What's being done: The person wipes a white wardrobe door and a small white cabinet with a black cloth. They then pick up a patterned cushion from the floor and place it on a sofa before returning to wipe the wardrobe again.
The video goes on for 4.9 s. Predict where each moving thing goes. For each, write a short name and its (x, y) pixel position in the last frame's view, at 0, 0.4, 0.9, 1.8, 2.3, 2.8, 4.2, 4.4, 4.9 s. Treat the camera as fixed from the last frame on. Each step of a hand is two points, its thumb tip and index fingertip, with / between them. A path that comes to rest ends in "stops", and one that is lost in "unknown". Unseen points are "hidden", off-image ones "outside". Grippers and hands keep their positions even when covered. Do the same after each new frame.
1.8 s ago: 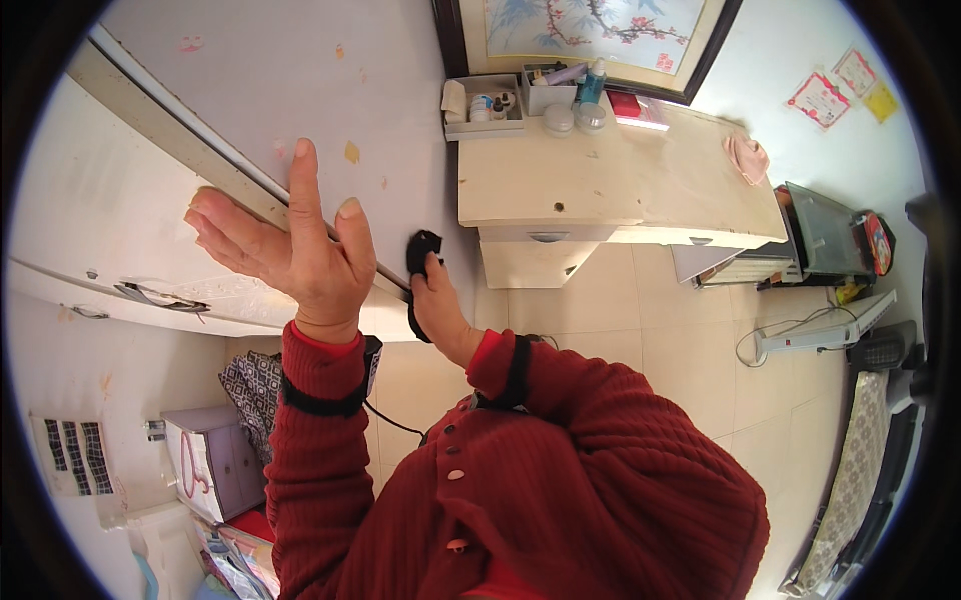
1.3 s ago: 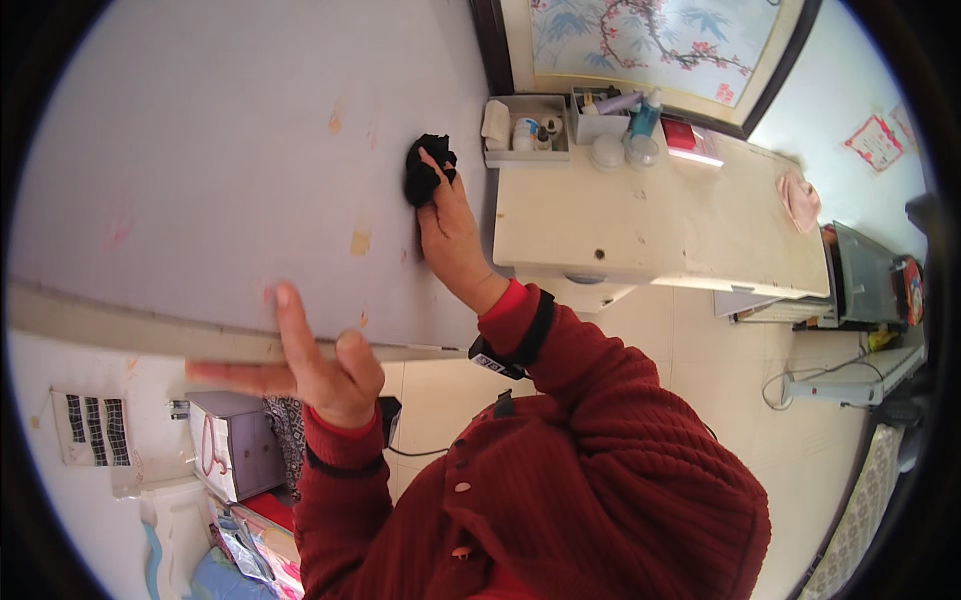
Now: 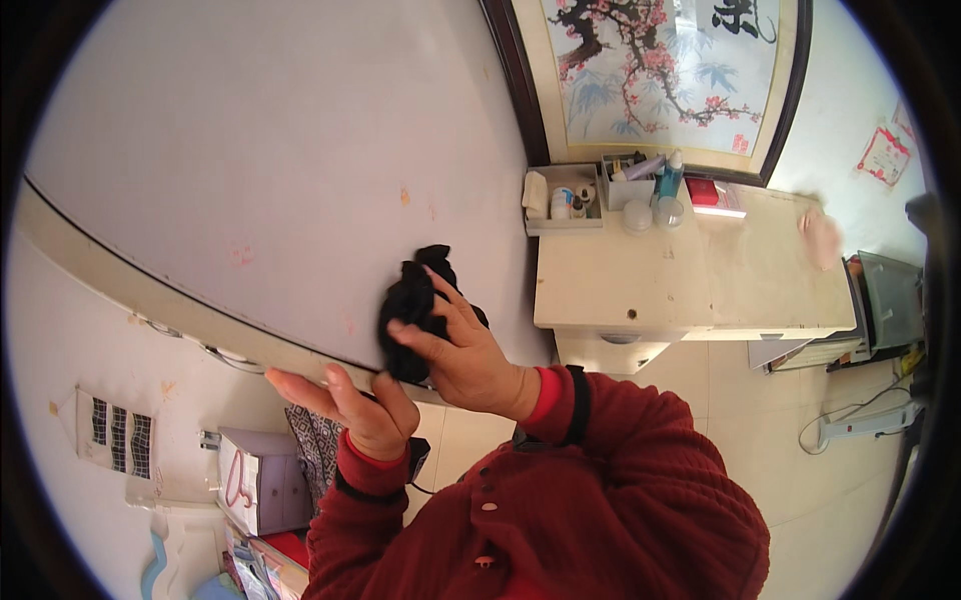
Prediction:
black cloth: (425, 312) (432, 94) (500, 117) (361, 183) outside (412, 40) (483, 61) (493, 100) (445, 295)
left hand: (361, 378)/(324, 361) (376, 393)/(318, 386) (378, 395)/(328, 383) (394, 380)/(336, 390) (381, 402)/(342, 406) (394, 381)/(359, 372) (394, 390)/(367, 384) (373, 402)/(339, 380) (364, 374)/(339, 338)
right hand: (425, 345)/(386, 322) (440, 134)/(414, 84) (494, 110)/(497, 98) (391, 221)/(325, 199) outside (417, 69)/(401, 24) (480, 56)/(482, 39) (488, 97)/(493, 78) (454, 332)/(428, 290)

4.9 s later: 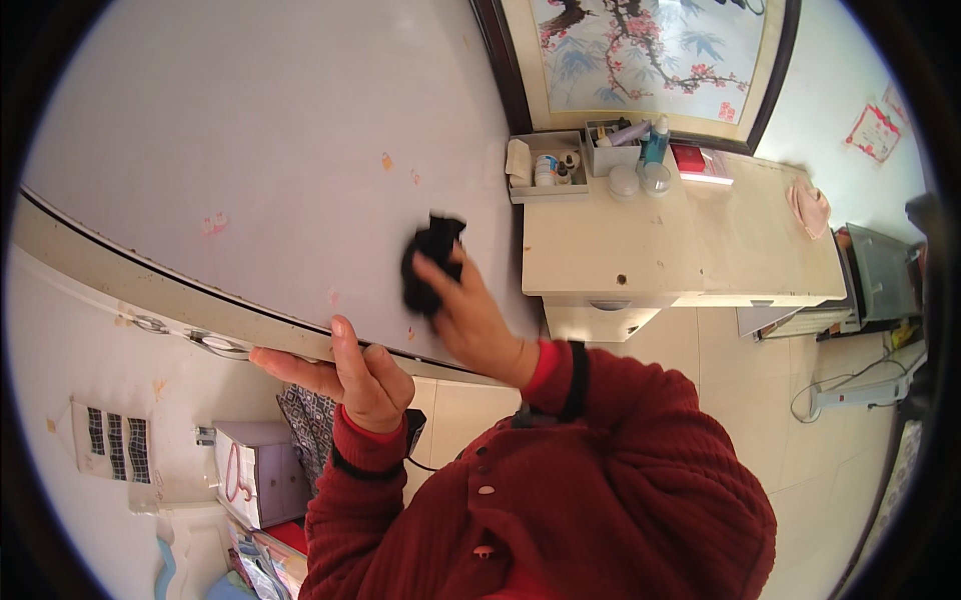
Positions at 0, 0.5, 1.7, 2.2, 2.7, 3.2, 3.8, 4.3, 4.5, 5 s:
black cloth: (431, 264) (448, 174) (492, 265) (444, 291) (510, 325) (502, 339) (386, 239) (458, 31) (458, 39) (423, 302)
left hand: (351, 350)/(322, 312) (365, 359)/(320, 334) (348, 351)/(324, 305) (348, 352)/(325, 307) (355, 373)/(319, 339) (349, 358)/(329, 311) (349, 356)/(311, 339) (362, 379)/(321, 372) (357, 378)/(320, 363) (345, 354)/(322, 318)
right hand: (442, 302)/(413, 259) (457, 212)/(438, 163) (489, 268)/(494, 236) (454, 318)/(430, 277) (508, 315)/(514, 304) (499, 328)/(506, 317) (398, 271)/(350, 238) (452, 26)/(454, 4) (451, 40)/(455, 21) (429, 332)/(398, 297)

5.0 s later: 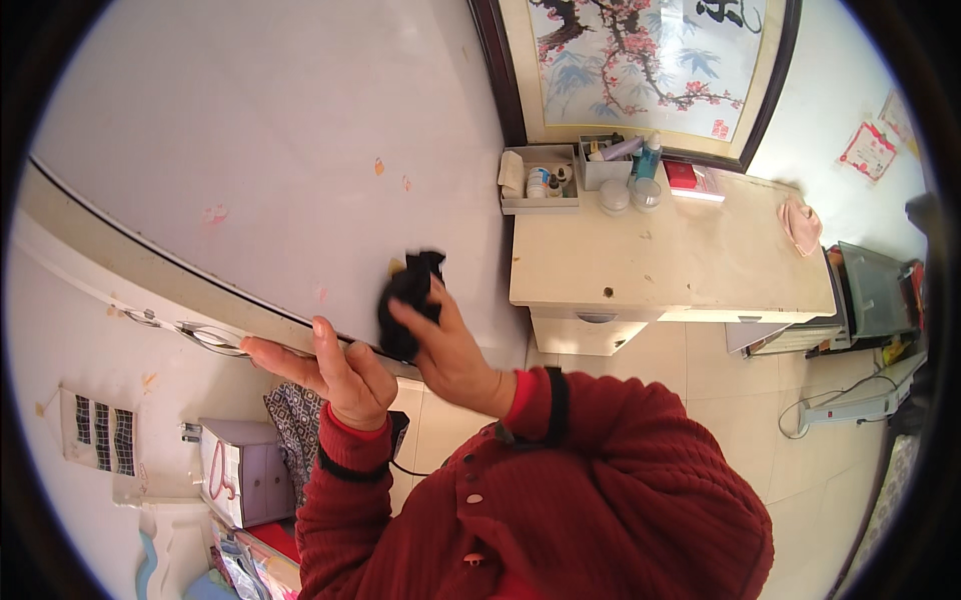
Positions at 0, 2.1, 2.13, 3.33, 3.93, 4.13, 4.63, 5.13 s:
black cloth: (410, 304) (278, 134) (275, 111) (286, 32) (511, 278) (564, 254) (581, 272) (631, 256)
left hand: (332, 351)/(311, 313) (365, 348)/(337, 339) (366, 349)/(340, 338) (365, 339)/(348, 318) (358, 327)/(326, 299) (346, 329)/(307, 299) (327, 343)/(301, 307) (339, 348)/(309, 317)
right hand: (414, 334)/(386, 298) (317, 188)/(226, 154) (315, 163)/(224, 126) (310, 86)/(251, 35) (526, 259)/(505, 233) (568, 266)/(564, 249) (579, 285)/(565, 270) (622, 257)/(620, 241)

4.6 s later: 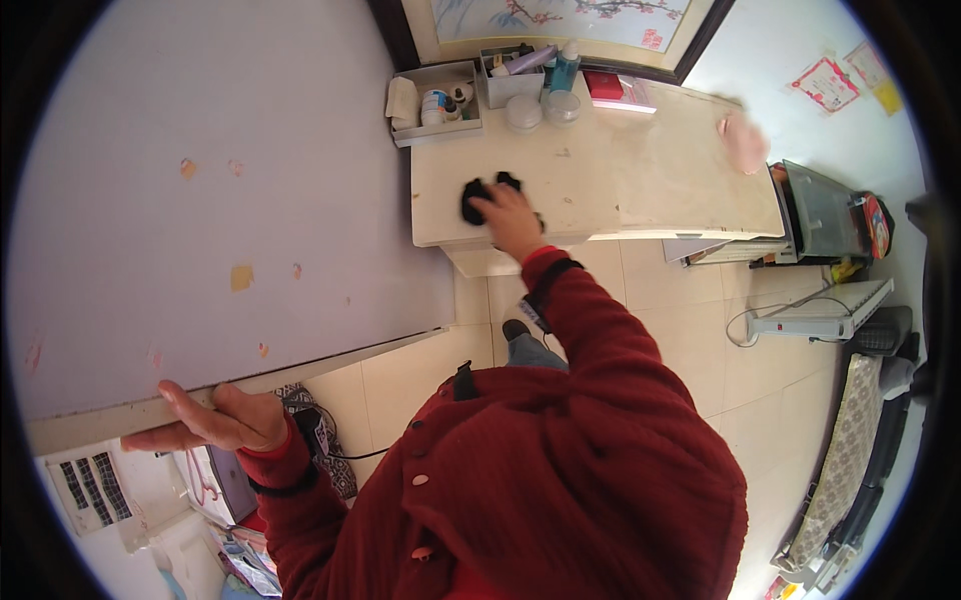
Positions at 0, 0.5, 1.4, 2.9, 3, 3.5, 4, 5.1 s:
black cloth: (493, 199) (550, 176) (568, 164) (512, 209) (557, 199) (595, 183) (583, 161) (608, 180)
left hand: (202, 381)/(156, 368) (213, 385)/(168, 373) (208, 399)/(166, 373) (205, 372)/(165, 371) (205, 370)/(168, 368) (200, 392)/(165, 358) (235, 342)/(217, 383) (201, 383)/(165, 360)
right hand: (492, 214)/(475, 200) (539, 178)/(535, 160) (563, 168)/(556, 148) (510, 221)/(493, 205) (554, 209)/(541, 191) (586, 188)/(580, 169) (577, 165)/(571, 147) (597, 180)/(596, 164)

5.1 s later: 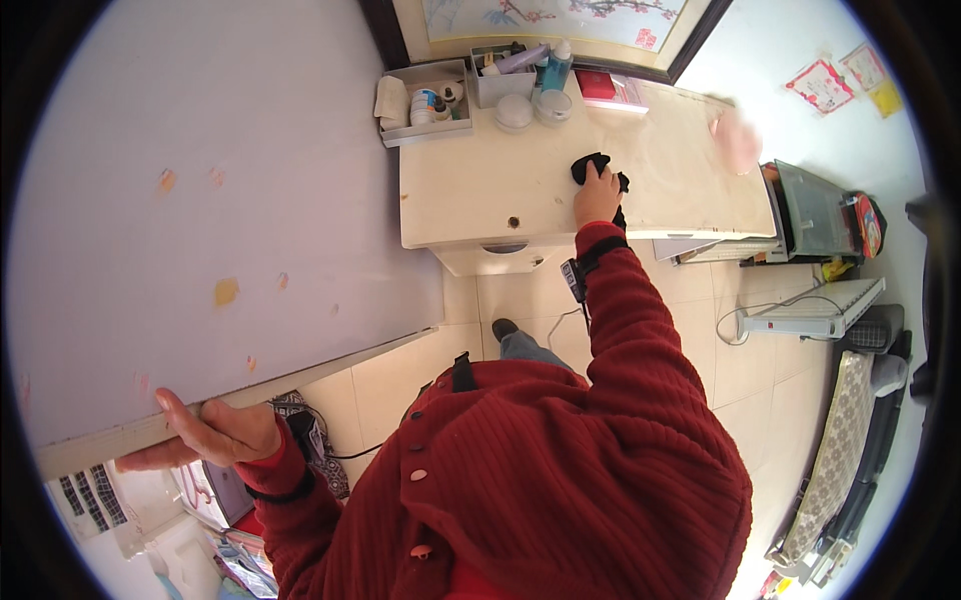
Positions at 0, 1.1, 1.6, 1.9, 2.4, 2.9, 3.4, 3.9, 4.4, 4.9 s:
black cloth: (599, 180) hidden (146, 362) hidden hidden (175, 364) hidden (205, 364) hidden hidden
left hand: (191, 397)/(154, 376) (291, 413)/(262, 400) (280, 437)/(245, 423) (171, 402)/(142, 398) (144, 355)/(126, 356) (153, 355)/(146, 353) (155, 354)/(148, 350) (154, 357)/(147, 351) (156, 357)/(146, 352) (159, 372)/(137, 359)

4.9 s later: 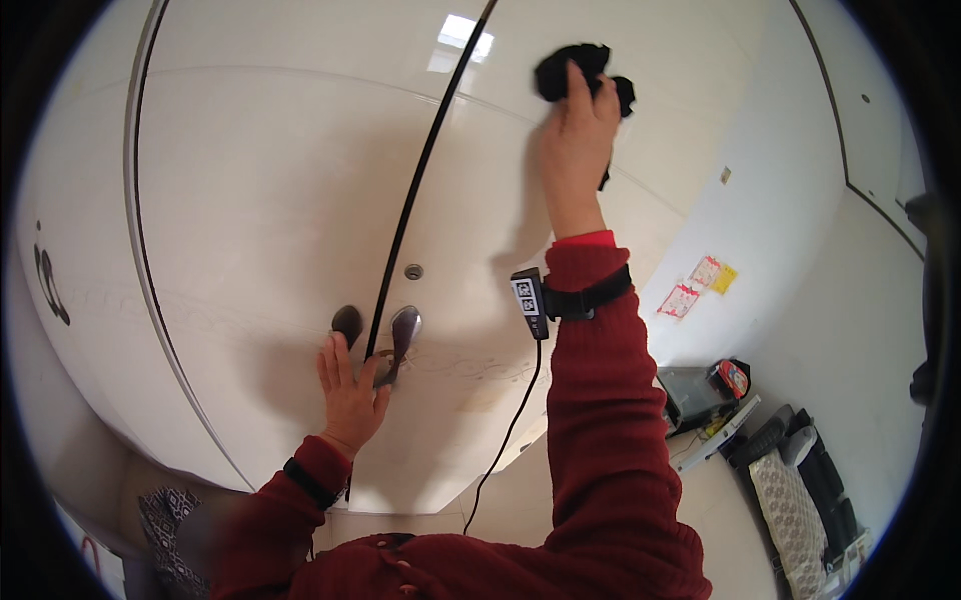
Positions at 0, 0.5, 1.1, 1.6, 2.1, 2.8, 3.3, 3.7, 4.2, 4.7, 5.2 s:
black cloth: (586, 88) (474, 176) (548, 122) (482, 251) (462, 334) (536, 173) (451, 248) (455, 193) (464, 47) (373, 231) (353, 286)
left hand: (381, 386)/(374, 357) (360, 360)/(371, 328) (355, 356)/(366, 328) (355, 357)/(365, 330) (354, 356)/(365, 328) (354, 353)/(367, 327) (357, 355)/(369, 326) (360, 356)/(372, 328) (364, 359)/(374, 331) (350, 384)/(361, 353) (347, 403)/(358, 367)
right hand: (565, 104)/(570, 67) (466, 206)/(443, 170) (546, 153)/(531, 115) (471, 277)/(455, 249) (446, 356)/(436, 344) (531, 205)/(518, 170) (439, 275)/(423, 257) (457, 222)/(433, 203) (455, 81)/(437, 43) (363, 263)/(344, 243) (341, 319)/(327, 300)

